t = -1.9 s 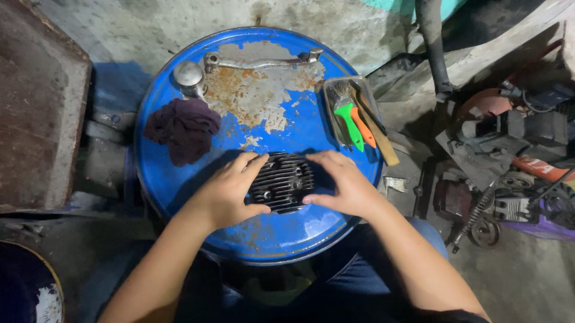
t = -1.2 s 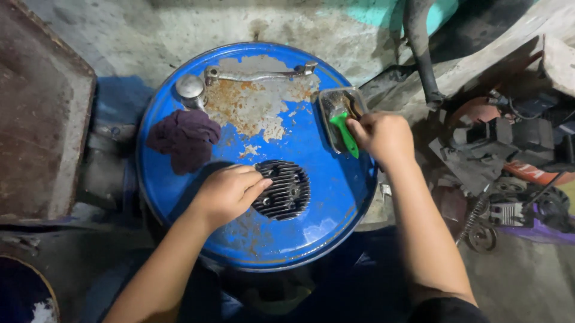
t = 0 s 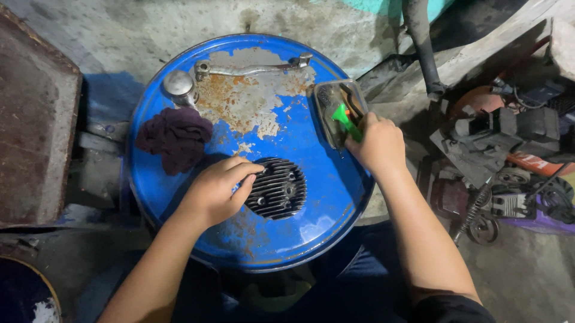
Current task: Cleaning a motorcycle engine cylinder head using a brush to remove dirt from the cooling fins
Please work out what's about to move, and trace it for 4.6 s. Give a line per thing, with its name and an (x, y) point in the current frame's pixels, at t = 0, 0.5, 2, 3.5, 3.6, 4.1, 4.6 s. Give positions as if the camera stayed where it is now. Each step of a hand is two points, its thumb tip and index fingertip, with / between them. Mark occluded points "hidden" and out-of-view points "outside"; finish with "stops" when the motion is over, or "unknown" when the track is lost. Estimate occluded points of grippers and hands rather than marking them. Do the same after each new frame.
green-handled paintbrush: (342, 117) (353, 109) (381, 88) (393, 80) stops
right hand: (348, 140)/(367, 128) (369, 109)/(376, 106) (398, 109)/(393, 94) (401, 117)/(401, 97) (401, 117)/(402, 97) (401, 116)/(402, 94) (395, 116)/(401, 93)

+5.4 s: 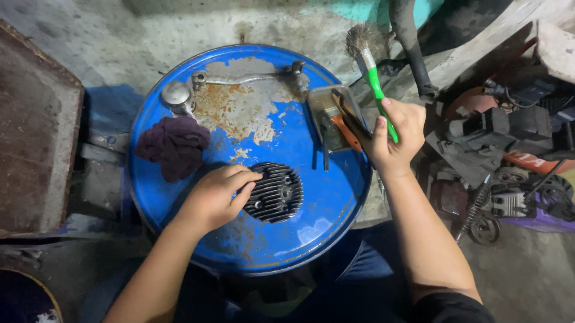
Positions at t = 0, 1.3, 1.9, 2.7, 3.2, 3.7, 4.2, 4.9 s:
green-handled paintbrush: (374, 81) (362, 93) (351, 109) (357, 106) (355, 111) (353, 130) (308, 176) (305, 179)
right hand: (379, 118)/(382, 99) (376, 106)/(370, 97) (367, 108)/(361, 106) (378, 105)/(367, 105) (379, 104)/(370, 108) (386, 106)/(371, 118) (310, 155)/(315, 163) (297, 179)/(308, 180)

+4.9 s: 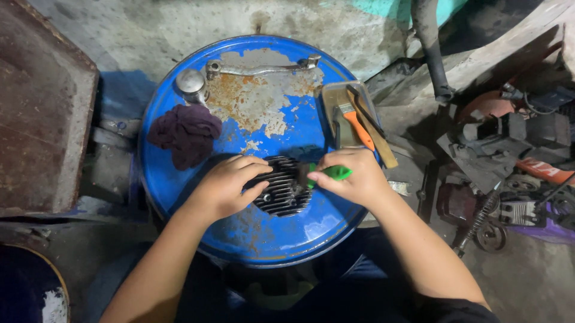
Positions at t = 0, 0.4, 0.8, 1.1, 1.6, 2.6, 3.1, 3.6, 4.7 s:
right hand: (309, 175)/(319, 175) (312, 167)/(321, 173) (319, 156)/(326, 171) (310, 165)/(321, 175) (316, 160)/(327, 175) (316, 173)/(326, 179) (317, 172)/(325, 177) (315, 171)/(327, 179) (307, 170)/(321, 180)

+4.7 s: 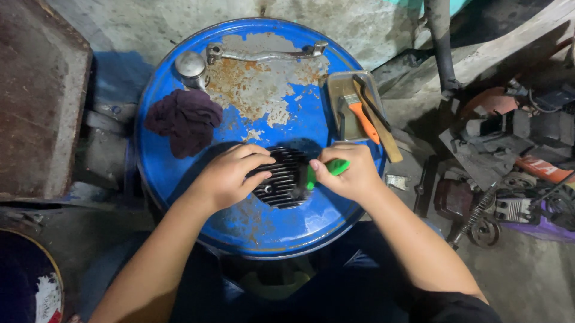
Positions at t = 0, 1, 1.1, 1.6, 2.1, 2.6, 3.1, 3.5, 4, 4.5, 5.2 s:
green-handled paintbrush: (315, 174) (319, 167) (320, 165) (323, 164) (321, 166) (318, 172) (324, 168) (323, 167) (320, 167) (317, 173) (323, 164)
right hand: (312, 162)/(325, 173) (318, 151)/(334, 168) (321, 155)/(334, 168) (326, 148)/(339, 166) (323, 152)/(337, 168) (317, 158)/(331, 175) (324, 150)/(339, 170) (323, 149)/(335, 168) (320, 152)/(334, 171) (317, 160)/(330, 175) (325, 144)/(337, 166)

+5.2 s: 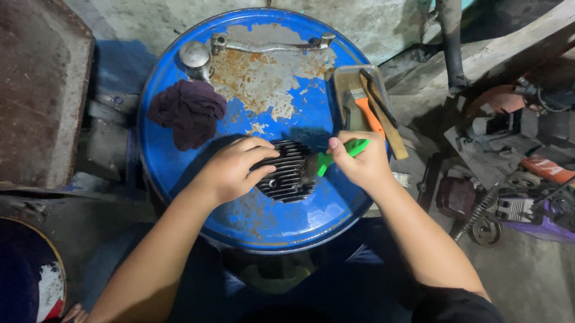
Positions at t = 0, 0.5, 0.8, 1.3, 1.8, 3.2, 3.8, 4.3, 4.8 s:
green-handled paintbrush: (329, 159) (325, 164) (319, 172) (337, 160) (316, 167) (307, 173) (302, 172) (289, 214) (329, 148)
left hand: (273, 167)/(277, 155) (273, 167)/(277, 155) (273, 167)/(278, 155) (271, 166)/(276, 156) (260, 145)/(265, 145) stops
right hand: (331, 139)/(343, 162) (326, 150)/(339, 165) (314, 163)/(330, 173) (349, 155)/(344, 159) (317, 178)/(314, 165) (312, 189)/(306, 175) (306, 176)/(306, 169) (280, 230)/(293, 227) (338, 140)/(332, 140)

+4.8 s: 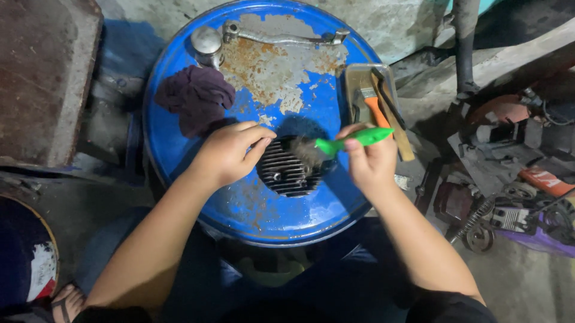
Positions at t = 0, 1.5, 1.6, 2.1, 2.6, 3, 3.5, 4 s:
green-handled paintbrush: (338, 144) (417, 100) (426, 100) (439, 97) (446, 96) (449, 95) (412, 103) (328, 151)
right hand: (349, 137)/(341, 136) (443, 91)/(433, 97) (455, 94)/(443, 100) (473, 98)/(457, 98) (478, 105)/(464, 100) (480, 108)/(467, 100) (448, 89)/(436, 100) (343, 130)/(336, 138)

